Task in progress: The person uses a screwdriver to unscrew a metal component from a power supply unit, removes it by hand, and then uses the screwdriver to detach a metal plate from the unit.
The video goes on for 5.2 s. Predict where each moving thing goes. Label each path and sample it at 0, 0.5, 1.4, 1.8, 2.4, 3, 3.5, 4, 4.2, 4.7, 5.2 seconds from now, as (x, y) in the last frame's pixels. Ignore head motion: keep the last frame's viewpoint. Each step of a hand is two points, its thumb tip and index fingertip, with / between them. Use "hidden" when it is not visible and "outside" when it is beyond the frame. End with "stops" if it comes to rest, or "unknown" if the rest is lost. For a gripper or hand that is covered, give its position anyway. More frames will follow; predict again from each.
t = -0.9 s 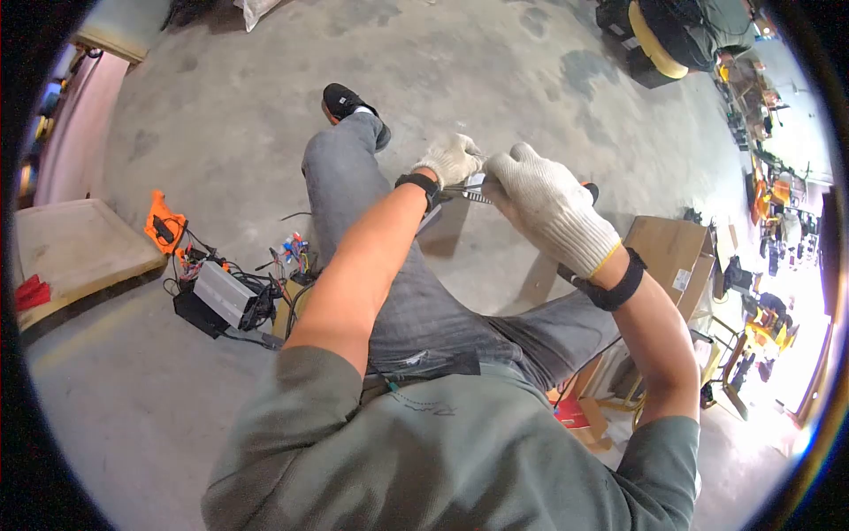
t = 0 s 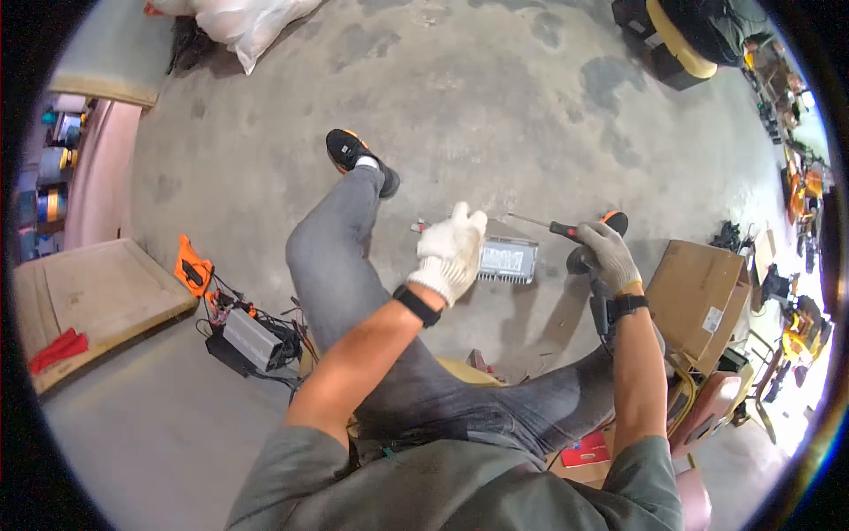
screwdriver with red and black handle: (558, 228) (491, 191) (503, 176) (607, 210) (574, 304) (558, 305) (556, 307) (565, 307) stops
silver finned power supply unit: (504, 259) (514, 251) (523, 231) (522, 243) (515, 259) (510, 258) stops
left hand: (475, 242)/(474, 230) (486, 246)/(493, 223) (503, 235)/(501, 209) (505, 244)/(507, 233) (496, 250)/(502, 238) (501, 258)/(505, 248) (496, 256)/(498, 249) (496, 258)/(498, 255) stops
right hand: (582, 227)/(577, 234) (510, 192)/(508, 190) (525, 180)/(522, 178) (640, 240)/(627, 222) (602, 331)/(597, 307) (587, 331)/(581, 309) (584, 332)/(579, 309) (593, 334)/(590, 310) (592, 333)/(589, 309) (594, 331)/(590, 309) (599, 326)/(592, 308)

